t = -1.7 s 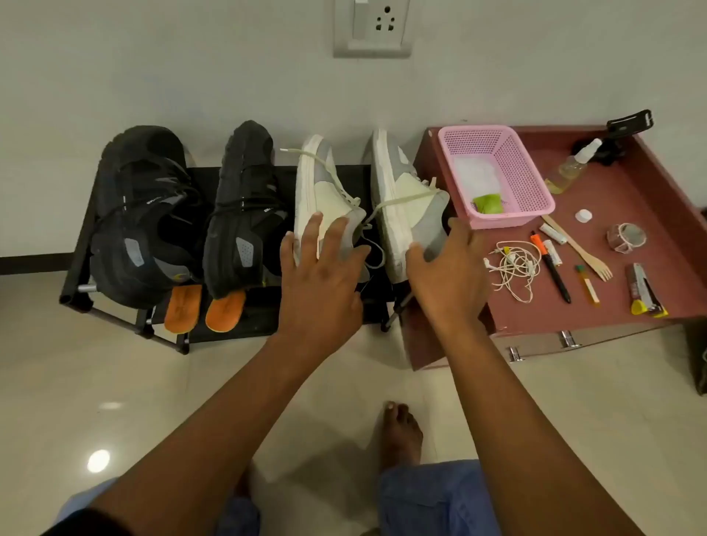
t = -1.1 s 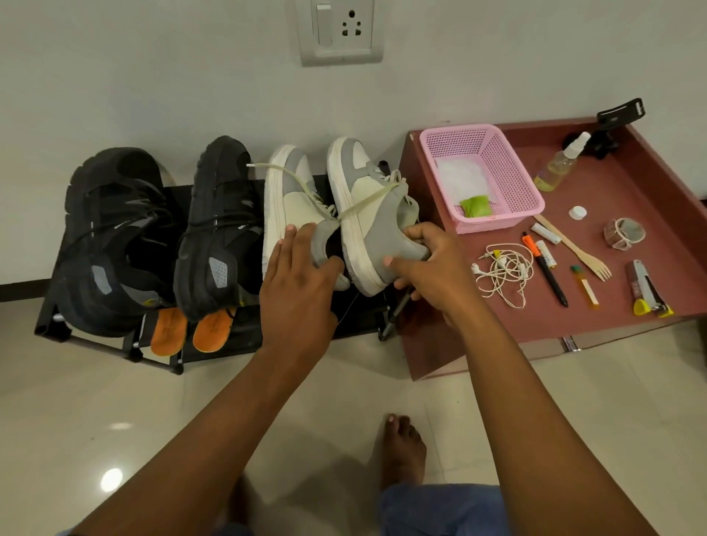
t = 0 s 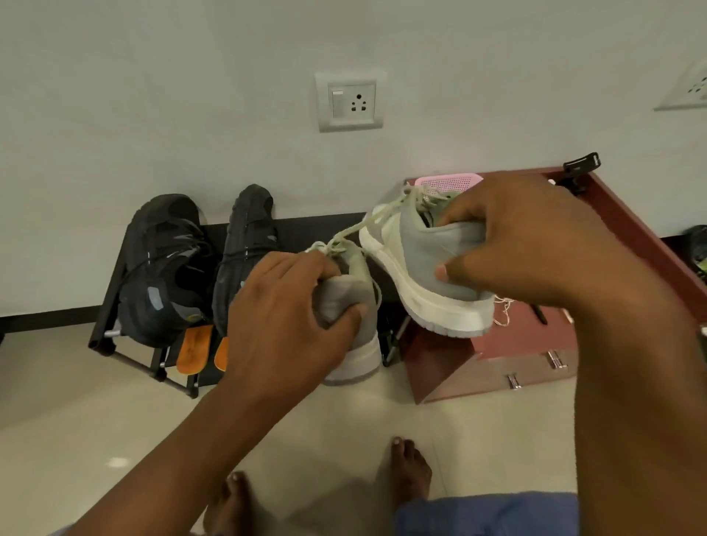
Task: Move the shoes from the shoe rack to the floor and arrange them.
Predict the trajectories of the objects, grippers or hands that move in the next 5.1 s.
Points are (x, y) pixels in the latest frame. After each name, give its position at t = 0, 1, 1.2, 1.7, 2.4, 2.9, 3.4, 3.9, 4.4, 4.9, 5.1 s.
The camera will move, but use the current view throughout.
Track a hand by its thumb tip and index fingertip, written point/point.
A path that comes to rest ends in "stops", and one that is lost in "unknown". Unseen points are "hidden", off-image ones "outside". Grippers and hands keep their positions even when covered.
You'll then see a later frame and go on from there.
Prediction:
white and grey sneaker: (348, 309) (335, 417) (314, 426) (321, 420) stops
white and grey sneaker: (425, 260) (393, 416) (376, 432) (364, 421) (364, 416) (351, 407) stops
black sneaker: (164, 271) (164, 271) (164, 271) (164, 271) (164, 271) (156, 256) (162, 262) (118, 249) outside (33, 524) (70, 509)
black sneaker: (247, 249) (247, 249) (247, 249) (247, 249) (247, 249) (255, 254) (251, 257) (186, 216) outside (67, 467) (110, 457)
left hand: (363, 308)/(337, 286) (349, 413)/(343, 383) (340, 420)/(338, 402) (339, 496)/(336, 469) (324, 418)/(324, 411) (215, 327)/(209, 285) (182, 322)/(186, 300) (123, 328)/(119, 315) outside (63, 522)/(50, 521) (103, 518)/(95, 512)
right hand: (448, 269)/(433, 242) (390, 409)/(386, 399) (360, 428)/(360, 415) (349, 516)/(369, 476) (326, 455)/(331, 431) (262, 300)/(286, 278) (253, 309)/(257, 299) (200, 281)/(200, 254) outside (75, 480)/(73, 464) (129, 476)/(130, 458)

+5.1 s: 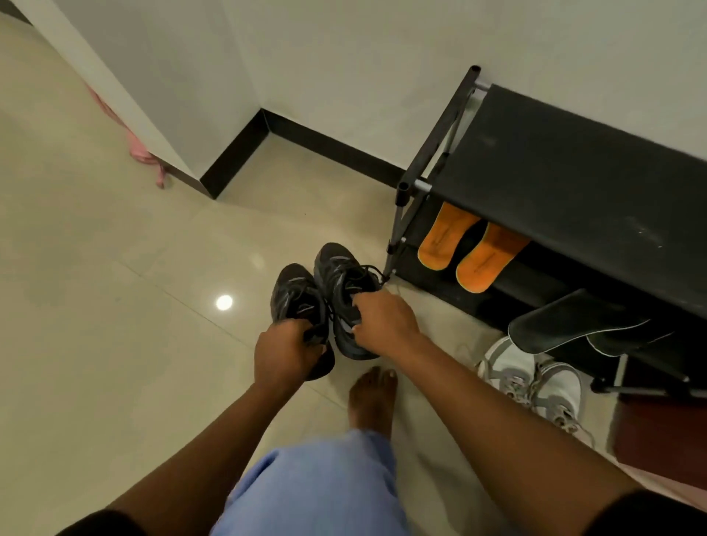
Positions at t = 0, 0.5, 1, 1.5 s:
black sneaker: (300, 315) (304, 302) (306, 307) (338, 343)
black sneaker: (348, 298) (340, 287) (347, 290) (390, 330)
left hand: (321, 342)/(314, 332) (315, 354)/(327, 344) (336, 328)/(333, 325) (560, 328)/(531, 341)
right hand: (354, 325)/(357, 308) (360, 342)/(349, 321) (369, 321)/(361, 295) (592, 356)/(584, 347)

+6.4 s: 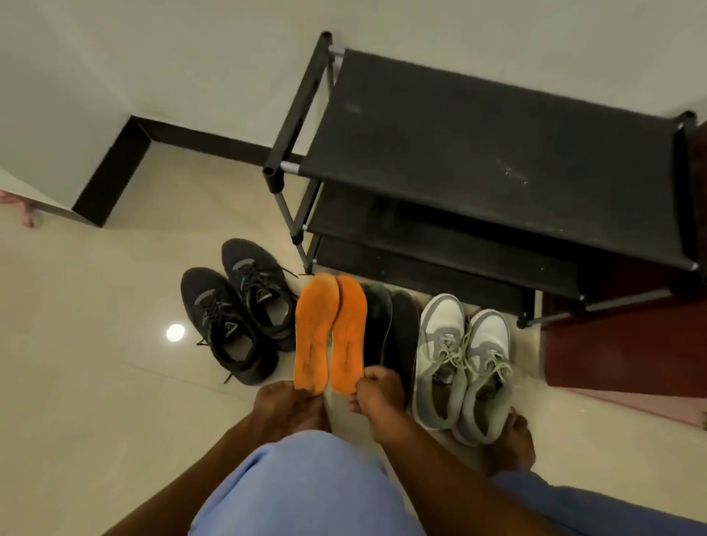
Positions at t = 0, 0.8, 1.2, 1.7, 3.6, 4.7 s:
black sneaker: (263, 293) (263, 293) (263, 293) (264, 289) (281, 283) (281, 283)
orange insole: (315, 332) (318, 317) (323, 313) (320, 319) (307, 308) (302, 320)
orange insole: (348, 334) (335, 326) (338, 327) (339, 313) (339, 320) (365, 315)
left hand: (313, 395)/(312, 393) (301, 371)/(298, 378) (325, 366)/(326, 318) (270, 353)/(294, 315) (330, 342)/(326, 313) (314, 399)/(311, 399)
right hand: (363, 385)/(358, 374) (332, 361)/(337, 341) (325, 371)/(333, 356) (317, 357)/(320, 321) (336, 354)/(338, 351) (358, 333)/(366, 341)

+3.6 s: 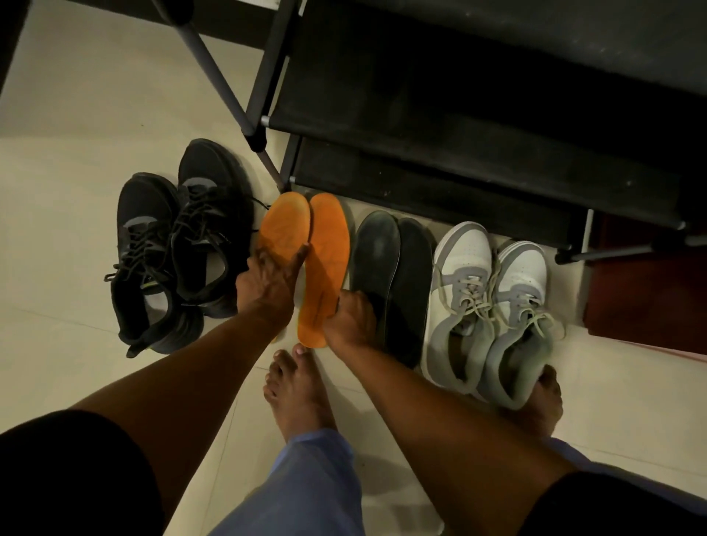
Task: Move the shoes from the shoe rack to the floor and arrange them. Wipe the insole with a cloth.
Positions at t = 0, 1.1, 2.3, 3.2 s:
orange insole: (281, 249) (280, 262) (343, 276) (343, 276)
orange insole: (325, 269) (369, 268) stops
black insole with green edge: (374, 271) (382, 280) hidden outside
left hand: (315, 293)/(309, 254) (301, 360)/(298, 355) unknown
right hand: (325, 304)/(329, 300) (354, 278)/(364, 287) outside outside

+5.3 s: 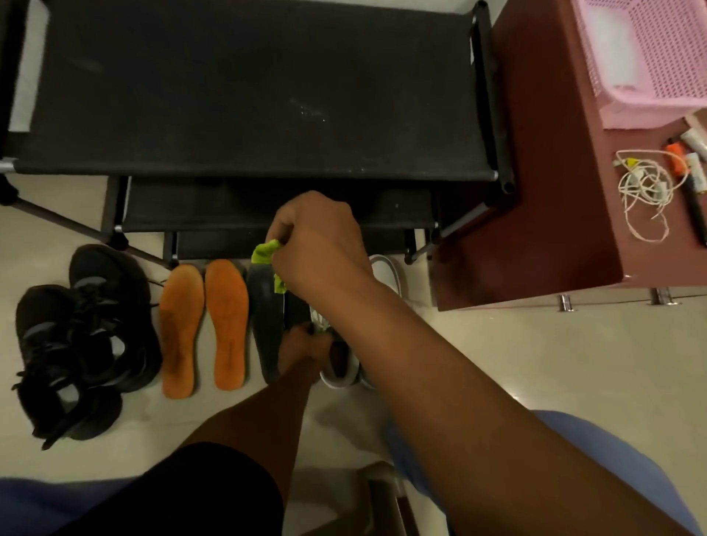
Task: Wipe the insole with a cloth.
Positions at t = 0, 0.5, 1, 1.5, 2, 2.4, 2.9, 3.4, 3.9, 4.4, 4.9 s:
black insole with green edge: (266, 320) (264, 308) (263, 303) (187, 357) (142, 329) (159, 283) (154, 286) (143, 302) (128, 309) stops
small green cloth: (268, 257) (258, 253) (249, 250) (154, 332) hidden hidden hidden hidden hidden hidden hidden

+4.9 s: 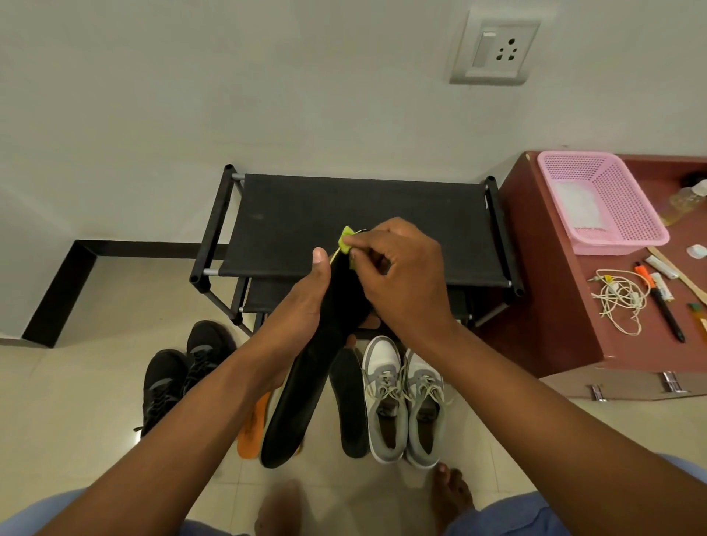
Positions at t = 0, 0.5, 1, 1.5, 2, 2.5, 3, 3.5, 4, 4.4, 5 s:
black insole with green edge: (315, 351) (316, 350) (324, 346) (324, 340) (318, 345) (313, 332) (313, 346) (318, 343) (317, 335) (308, 333) (307, 329)
small green cloth: (346, 240) (363, 230) (384, 246) (385, 237) (371, 231) (335, 274) (356, 230) (371, 234) (358, 241) (349, 265) (323, 291)
left hand: (320, 255)/(365, 279) (324, 258)/(364, 289) (326, 255)/(359, 278) (318, 257)/(348, 278) (323, 260)/(356, 284) (303, 243)/(337, 255) (319, 257)/(359, 279) (315, 253)/(359, 276) (314, 253)/(354, 272) (300, 243)/(336, 257) (292, 237)/(323, 256)
right hand: (355, 244)/(350, 237) (368, 236)/(363, 224) (388, 242)/(384, 241) (389, 232)/(387, 226) (372, 234)/(372, 230) (336, 277)/(335, 272) (358, 241)/(356, 235) (374, 244)/(374, 244) (363, 248)/(364, 247) (356, 268)/(352, 268) (331, 291)/(328, 292)

